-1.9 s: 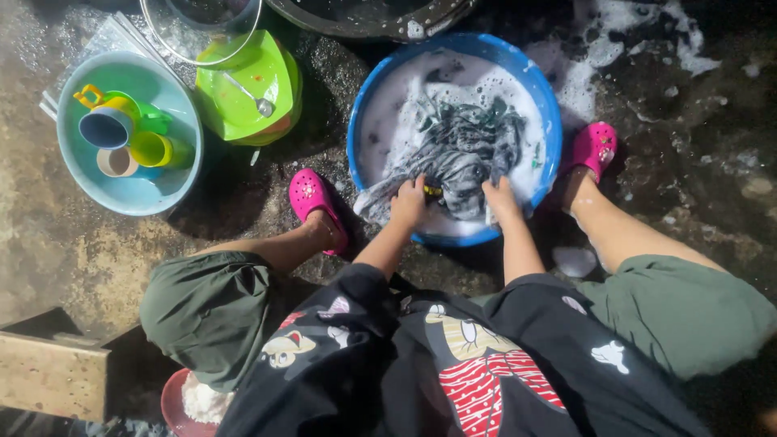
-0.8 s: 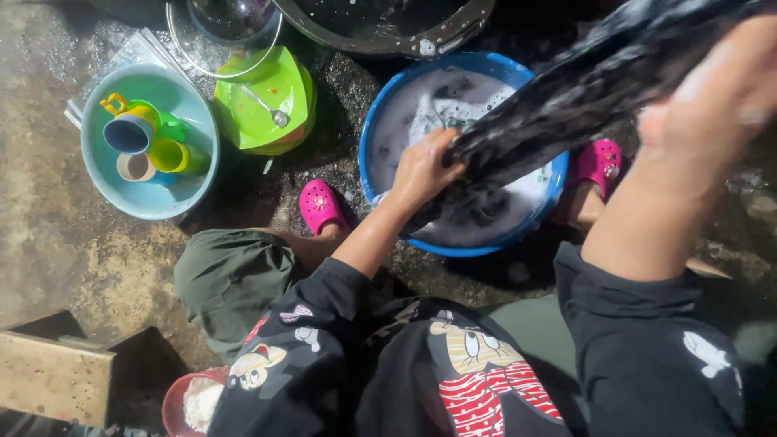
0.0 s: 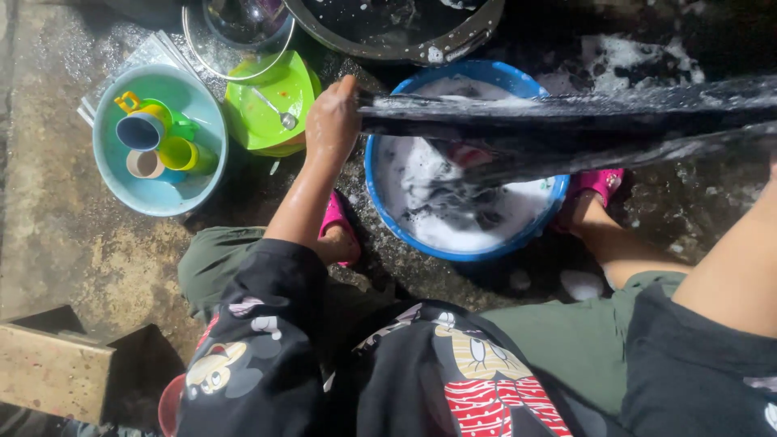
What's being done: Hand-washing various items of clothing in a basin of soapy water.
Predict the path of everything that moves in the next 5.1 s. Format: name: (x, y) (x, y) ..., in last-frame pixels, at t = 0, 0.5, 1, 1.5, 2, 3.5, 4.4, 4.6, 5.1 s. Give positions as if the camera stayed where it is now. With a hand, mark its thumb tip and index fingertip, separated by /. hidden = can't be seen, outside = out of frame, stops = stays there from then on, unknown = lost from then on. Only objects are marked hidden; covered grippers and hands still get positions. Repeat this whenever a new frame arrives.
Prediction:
black T-shirt with colorful print: (546, 131) (540, 140) (525, 120) (552, 60) (455, 186) (437, 153) (422, 159) (426, 157) (448, 155)
left hand: (362, 102)/(360, 91) (357, 102)/(351, 72) (433, 56)/(426, 40) (476, 165)/(476, 122) (454, 215)/(449, 174) (438, 140)/(442, 144) (409, 138)/(418, 140) (432, 148)/(436, 144) (441, 153)/(450, 151)
right hand: (606, 189)/(614, 160) (714, 136)/(756, 87) (688, 83)/(651, 17) (592, 22)/outside (454, 149)/(469, 127) (442, 138)/(453, 134) (416, 158)/(420, 156) (436, 144)/(448, 138) (471, 134)/(482, 132)

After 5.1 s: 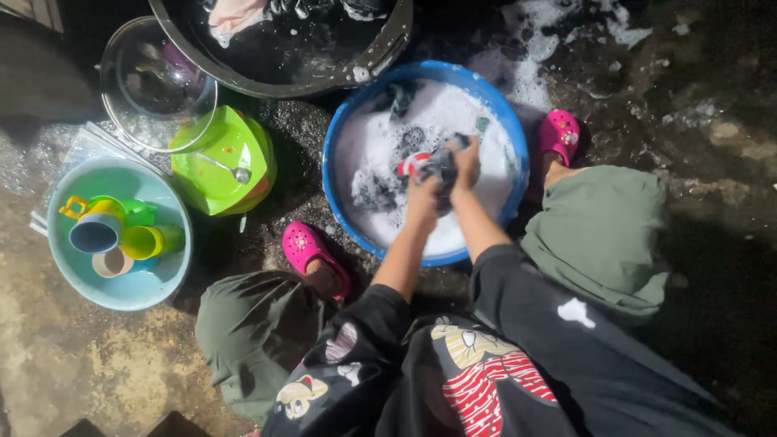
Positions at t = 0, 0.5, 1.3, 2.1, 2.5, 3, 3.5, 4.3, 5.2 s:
black T-shirt with colorful print: (432, 170) (444, 169) (419, 179) (397, 183) (429, 162) (394, 86) (411, 126) (411, 177) (418, 160)
left hand: (424, 171)/(432, 166) (445, 181)/(441, 167) (410, 174)/(417, 167) (384, 171)/(395, 161) (401, 177)/(384, 165) (387, 95)/(393, 81) (378, 157)/(383, 158) (422, 164)/(432, 165) (423, 163)/(426, 158)
right hand: (448, 145)/(458, 138) (464, 135)/(464, 140) (432, 168)/(435, 155) (385, 200)/(392, 188) (454, 124)/(458, 122) (432, 157)/(441, 59) (425, 122)/(432, 100) (422, 172)/(437, 155) (432, 158)/(446, 143)

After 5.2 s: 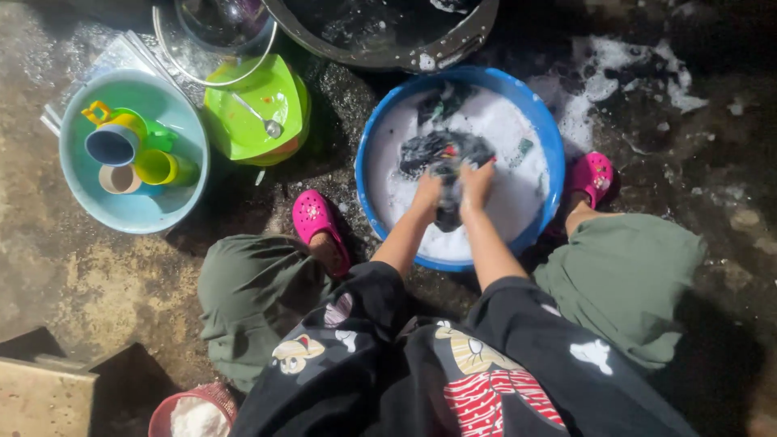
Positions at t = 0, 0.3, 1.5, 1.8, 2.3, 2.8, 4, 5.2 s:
black T-shirt with colorful print: (447, 164) (435, 183) (465, 161) (425, 175) (466, 166) (495, 141) (542, 106) (458, 186)
left hand: (452, 169)/(456, 164) (437, 166)/(440, 162) (462, 184)/(466, 179) (457, 183)/(459, 175) (469, 178)/(474, 145) (512, 145)/(520, 67) (459, 145)/(449, 106) (472, 172)/(476, 158)
right hand: (461, 166)/(478, 156) (430, 191)/(451, 173) (484, 142)/(500, 134) (417, 195)/(441, 171) (489, 168)/(499, 178) (517, 119)/(500, 92) (646, 34)/(641, 25) (479, 141)/(484, 106)

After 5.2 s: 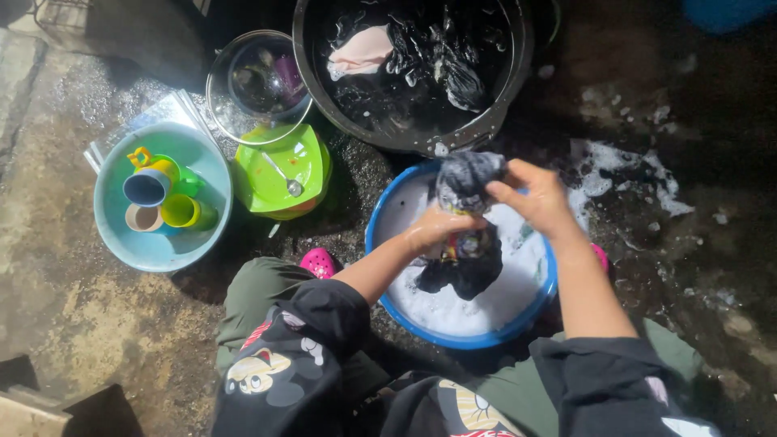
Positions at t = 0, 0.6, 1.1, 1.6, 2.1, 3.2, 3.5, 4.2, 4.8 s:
black T-shirt with colorful print: (465, 231) (483, 241) (467, 236) (456, 175) (478, 187) (477, 166) (409, 126) (435, 125) (433, 139)
left hand: (479, 219)/(482, 210) (511, 235)/(521, 220) (509, 218)/(505, 199) (481, 161)/(477, 154) (513, 185)/(513, 169) (485, 215)/(485, 197) (460, 157)/(453, 157) (474, 169)/(479, 148) (502, 162)/(505, 135)
right hand: (486, 195)/(492, 169) (497, 187)/(504, 176) (474, 170)/(483, 168) (434, 242)/(494, 193) (469, 204)/(492, 168) (458, 195)/(507, 156) (422, 242)/(461, 179) (452, 212)/(481, 152) (568, 158)/(517, 133)

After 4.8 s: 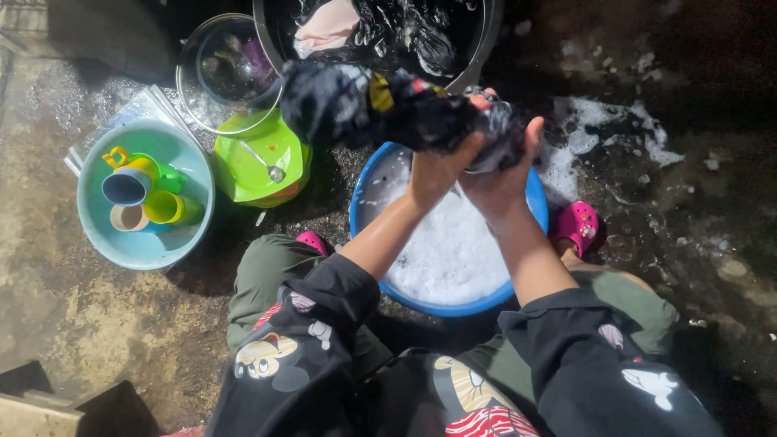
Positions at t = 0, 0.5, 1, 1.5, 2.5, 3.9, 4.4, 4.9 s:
black T-shirt with colorful print: (407, 112) (453, 213) (492, 194) (479, 195) (450, 204) (439, 142) (360, 75) (360, 75)
left hand: (477, 128)/(478, 101) (480, 145)/(458, 127) (441, 244)/(468, 222) (441, 237)/(458, 266) (481, 294)/(493, 286) (427, 198)/(438, 191) (427, 149)/(431, 130) (402, 247)/(402, 237)
right hand: (544, 118)/(491, 97) (507, 136)/(460, 122) (596, 119)/(566, 92) (509, 176)/(491, 147) (435, 166)/(438, 169) (461, 103)/(455, 117) (494, 131)/(492, 131) (478, 253)/(492, 232)

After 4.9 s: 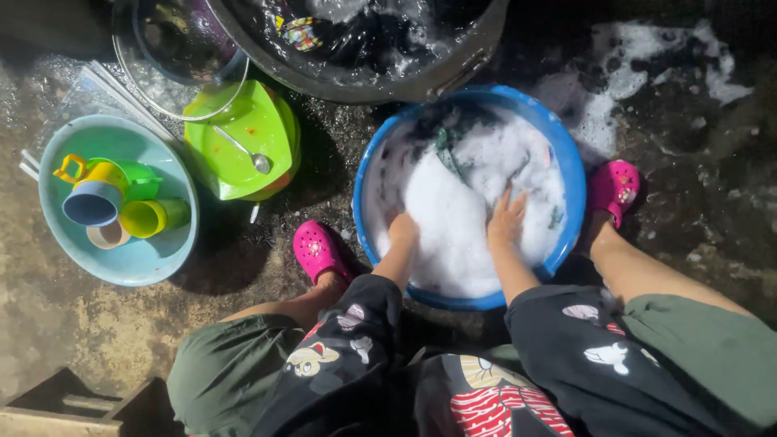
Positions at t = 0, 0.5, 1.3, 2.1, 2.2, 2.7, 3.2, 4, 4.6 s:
small pale pink garment: hidden hidden hidden (556, 181) (526, 151) (458, 129) (419, 166) (498, 137) (461, 174)
left hand: (411, 212)/(410, 200) (425, 237)/(422, 230) (386, 208)/(379, 201) (472, 208)/(457, 176) (496, 198)/(474, 152) (430, 164)/(427, 145) (441, 190)/(444, 187) (469, 180)/(457, 148) (476, 187)/(455, 144)
right hand: (497, 209)/(513, 183) (477, 235)/(488, 226) (511, 182)/(522, 170) (562, 164)/(560, 174) (569, 155)/(564, 159) (544, 102)/(532, 91) (438, 187)/(440, 183) (516, 181)/(494, 174) (516, 182)/(507, 183)

